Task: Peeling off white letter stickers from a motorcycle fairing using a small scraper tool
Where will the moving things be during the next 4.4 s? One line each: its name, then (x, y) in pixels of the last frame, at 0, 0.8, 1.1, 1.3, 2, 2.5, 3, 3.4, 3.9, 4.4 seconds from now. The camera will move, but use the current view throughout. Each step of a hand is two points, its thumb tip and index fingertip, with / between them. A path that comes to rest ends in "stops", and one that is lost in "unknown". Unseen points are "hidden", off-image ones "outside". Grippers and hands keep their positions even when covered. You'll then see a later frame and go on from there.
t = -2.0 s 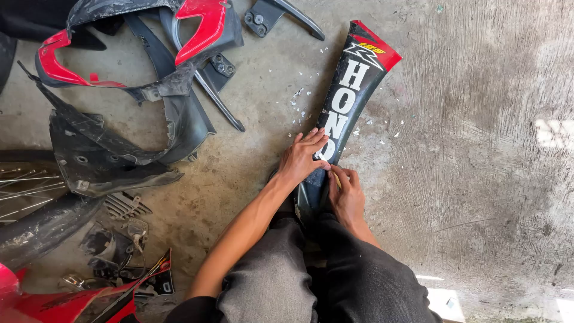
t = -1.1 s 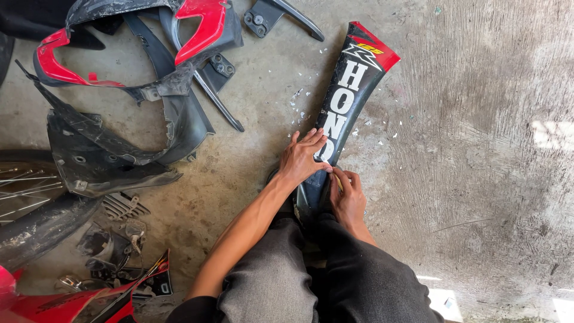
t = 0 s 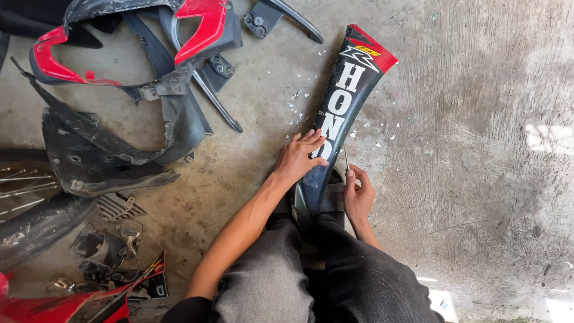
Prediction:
small yellow-handled scraper knife: (348, 170) (345, 177) (341, 172) (334, 174) (335, 175) (335, 180) (337, 181) (339, 160) (337, 172) (335, 171)
left hand: (326, 166)/(324, 138) (319, 155)/(323, 143) (316, 169)/(304, 161) (321, 173)/(314, 136) (327, 170)/(322, 133) stops
right hand: (351, 174)/(349, 168) (346, 176)/(347, 170) (339, 175)/(343, 166) (332, 176)/(331, 169) (332, 177)/(330, 171) (331, 179)/(329, 172) (331, 179)/(331, 173) (339, 165)/(337, 160) (336, 176)/(333, 169) (336, 174)/(333, 169)

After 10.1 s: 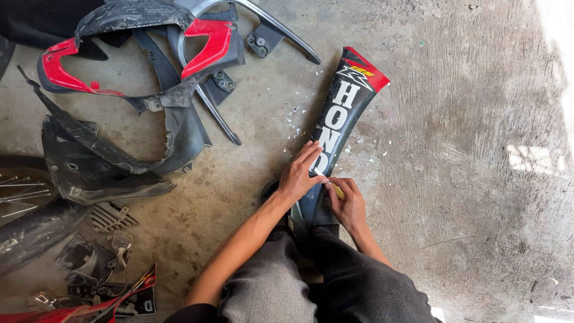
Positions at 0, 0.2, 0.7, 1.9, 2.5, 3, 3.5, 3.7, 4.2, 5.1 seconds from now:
left hand: (327, 182)/(321, 149) (329, 180)/(320, 149) (329, 177)/(320, 148) (329, 187)/(311, 140) (327, 182)/(317, 140) (327, 180)/(317, 139) (329, 179)/(308, 133) (328, 180)/(308, 135) (328, 179)/(309, 139) (321, 180)/(333, 146)

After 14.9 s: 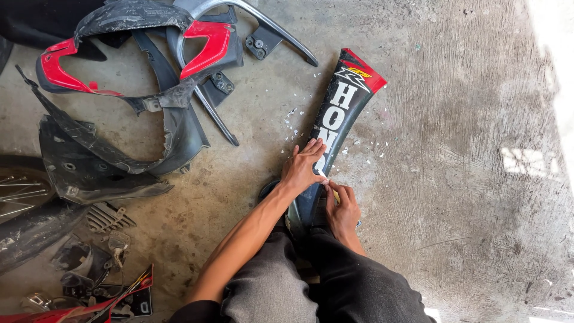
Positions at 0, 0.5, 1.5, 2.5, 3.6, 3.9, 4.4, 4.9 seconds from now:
small yellow-handled scraper knife: (333, 189) (333, 190) (369, 187) (332, 184) (332, 182) (332, 189) stops
left hand: (326, 185)/(326, 146) (327, 184)/(326, 145) (335, 191)/(325, 159) (322, 187)/(309, 146) (326, 179)/(316, 143) stops
right hand: (327, 187)/(328, 185) (328, 188)/(329, 186) (366, 180)/(366, 176) (334, 188)/(332, 185) (329, 185)/(329, 184) stops

